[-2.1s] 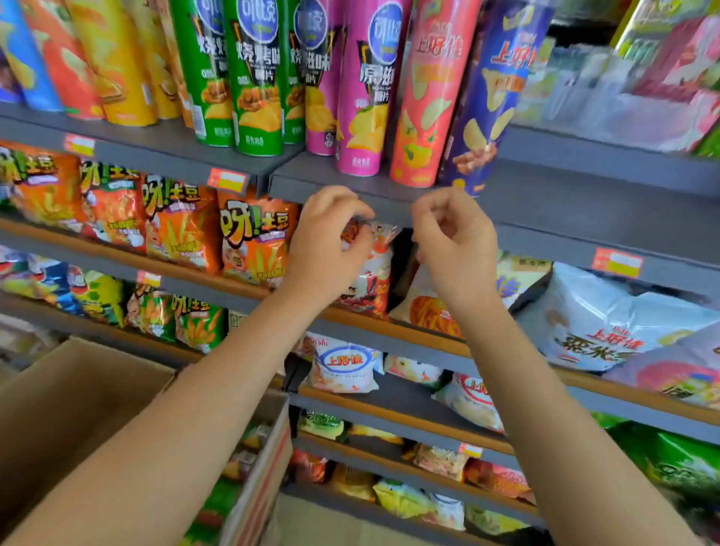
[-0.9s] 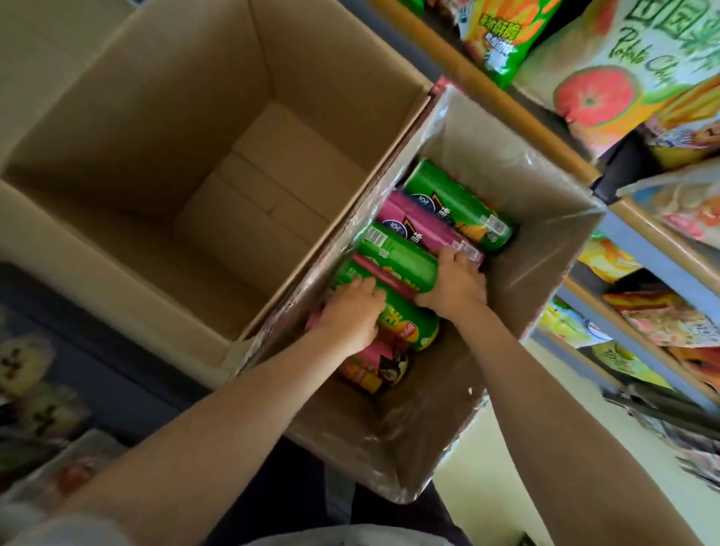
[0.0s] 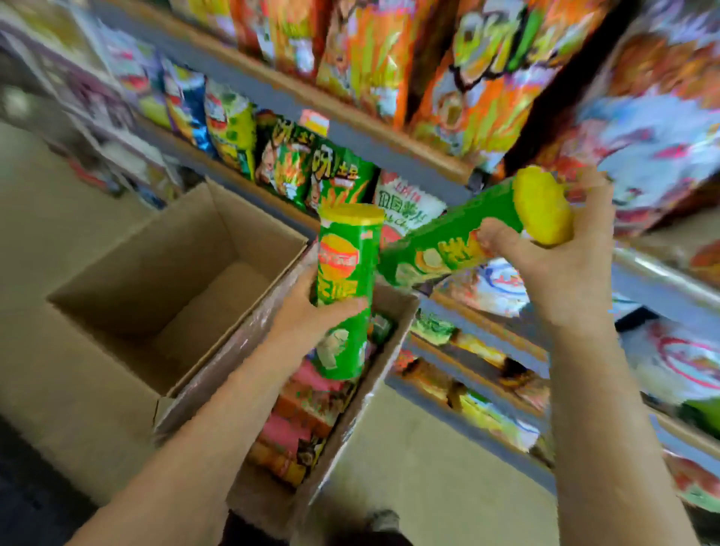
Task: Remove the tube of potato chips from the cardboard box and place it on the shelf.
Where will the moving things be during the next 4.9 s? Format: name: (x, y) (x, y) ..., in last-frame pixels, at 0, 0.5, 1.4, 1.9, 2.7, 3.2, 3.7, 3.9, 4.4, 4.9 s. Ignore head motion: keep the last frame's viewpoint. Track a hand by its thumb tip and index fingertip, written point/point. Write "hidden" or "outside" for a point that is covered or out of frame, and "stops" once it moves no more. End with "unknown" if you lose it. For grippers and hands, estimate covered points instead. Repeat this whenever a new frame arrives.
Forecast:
green Lay's chip tube: (344, 290) hidden outside outside hidden hidden hidden hidden hidden hidden
green Lay's chip tube: (472, 231) outside hidden outside outside outside stops
magenta Copico chip tube: (341, 330) (341, 330) (341, 330) (341, 330) (341, 330) (341, 330) (341, 330) (341, 330) (333, 343) (323, 350)

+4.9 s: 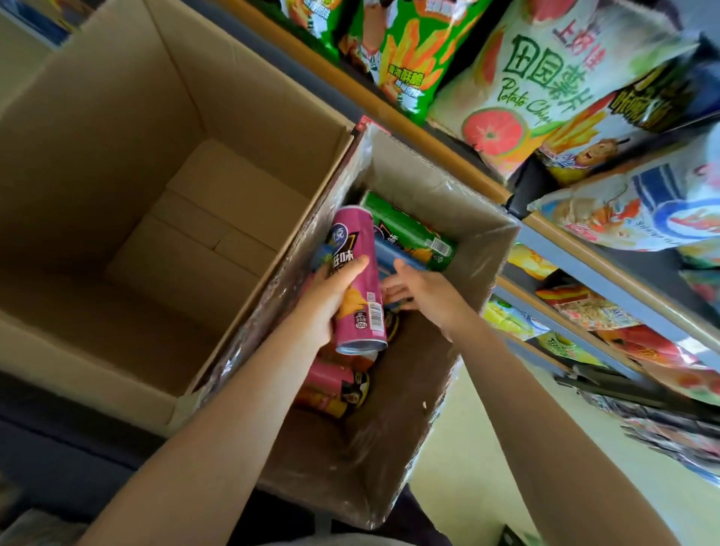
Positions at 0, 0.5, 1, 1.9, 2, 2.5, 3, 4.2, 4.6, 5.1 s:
magenta Copico chip tube: (356, 279) (342, 299) (363, 273) outside hidden hidden hidden outside stops
green Copico chip tube: (407, 231) (390, 239) (441, 257) hidden hidden hidden hidden hidden hidden hidden
left hand: (373, 260)/(355, 261) (362, 282)/(347, 285) (388, 263)/(384, 269) unknown
right hand: (392, 260)/(378, 285) (393, 267)/(416, 233) (457, 261)/(432, 277) unknown

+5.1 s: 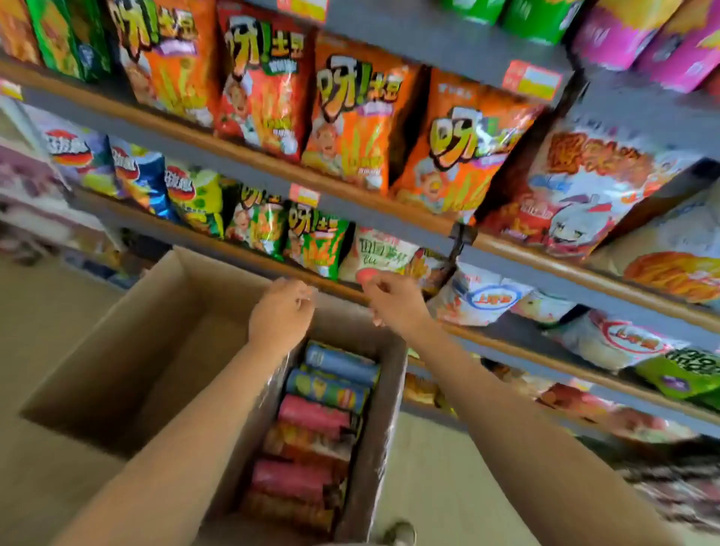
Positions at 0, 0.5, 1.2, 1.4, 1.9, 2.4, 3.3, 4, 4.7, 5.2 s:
pink Lay's chip tube: (318, 418) (302, 414) (304, 429) (307, 426) (286, 450) (292, 440) outside outside outside outside
blue Lay's lime chip tube: (327, 390) (327, 390) (327, 390) (327, 390) (320, 391) (333, 373) outside outside outside outside
left hand: (308, 298)/(308, 298) (251, 408)/(238, 419) (294, 443)/(298, 404) (313, 456)/(313, 411) (301, 434)/(296, 455) (306, 421)/(303, 440) outside outside outside outside
right hand: (370, 284)/(374, 304) (304, 437)/(326, 414) (305, 439)/(308, 423) (315, 414)/(323, 425) (329, 378)/(321, 387) (336, 359)/(345, 368) outside outside outside outside

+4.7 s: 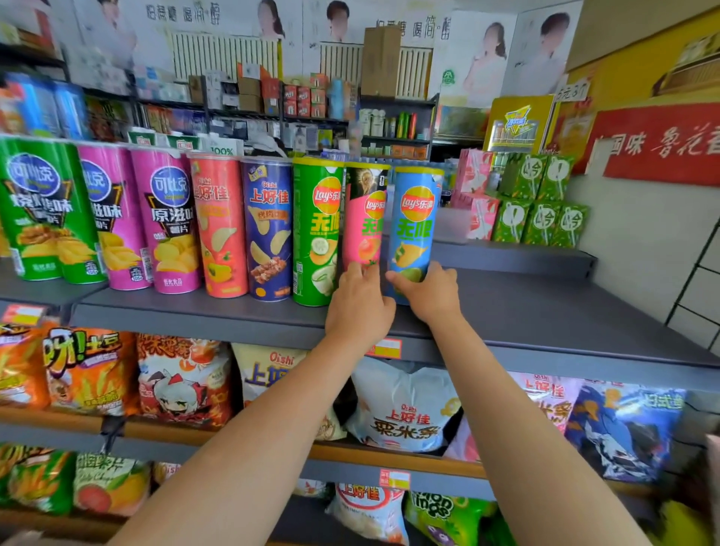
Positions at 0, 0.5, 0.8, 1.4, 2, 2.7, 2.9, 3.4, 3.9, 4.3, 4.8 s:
pink Lay's chip tube: (364, 225) (364, 225) (336, 236) stops
blue Lay's lime chip tube: outside outside outside outside outside outside outside outside outside outside (165, 445)
pink Lay's chip tube: outside outside outside outside outside outside outside outside outside outside (211, 526)
left hand: (382, 295)/(374, 268) (382, 292)/(385, 272) (244, 388)/(252, 386) outside outside outside outside outside outside outside (161, 477)/(191, 466)
right hand: (386, 271)/(418, 272) (408, 273)/(423, 267) (296, 312)/(295, 314) outside outside outside outside outside outside (30, 538)/(41, 503) (255, 480)/(256, 401)

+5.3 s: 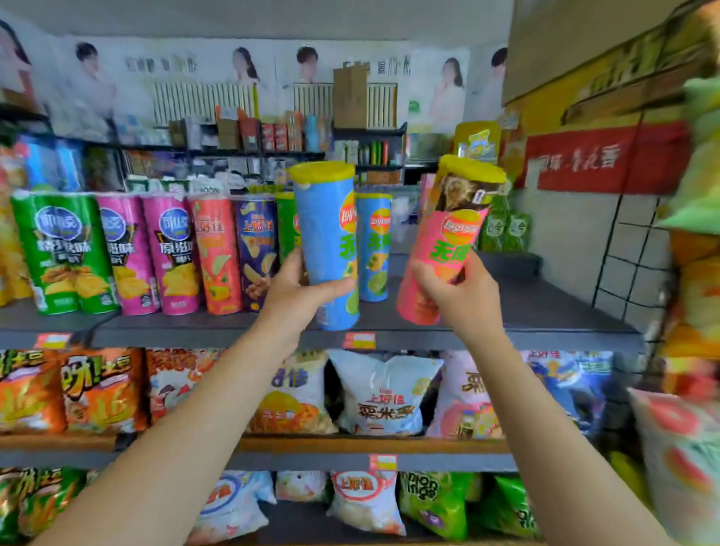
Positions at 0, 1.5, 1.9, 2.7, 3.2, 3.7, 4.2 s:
blue Lay's lime chip tube: (330, 245) (375, 251) (382, 251) hidden hidden hidden hidden
pink Lay's chip tube: (448, 241) (335, 256) (338, 251) hidden hidden hidden hidden
left hand: (350, 290)/(335, 255) (339, 303)/(320, 291) (342, 300)/(341, 279) outside outside outside outside
right hand: (416, 266)/(432, 263) (360, 303)/(362, 286) (366, 315)/(374, 285) outside outside outside outside

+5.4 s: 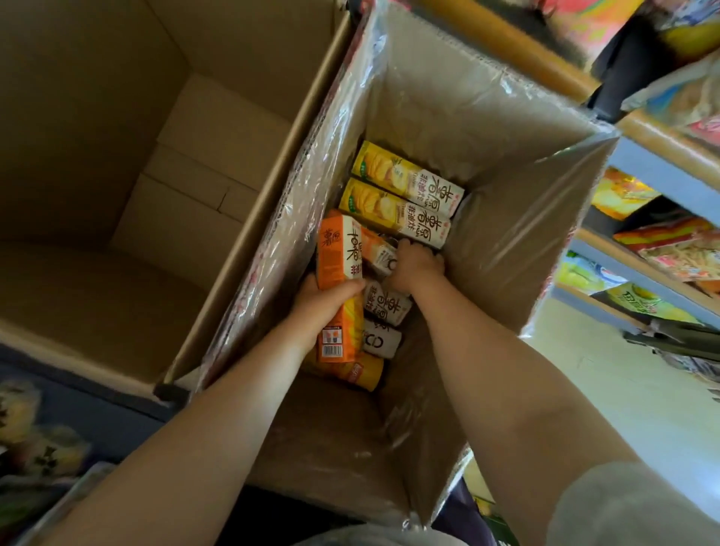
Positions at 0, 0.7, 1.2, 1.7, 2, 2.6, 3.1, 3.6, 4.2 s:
orange and white chip carton: (340, 287) (712, 223) hidden hidden hidden hidden hidden hidden hidden
orange and white chip carton: (380, 253) outside hidden hidden hidden hidden hidden hidden hidden
left hand: (367, 278)/(341, 270) outside/(668, 172) unknown
right hand: (383, 284)/(401, 252) outside unknown

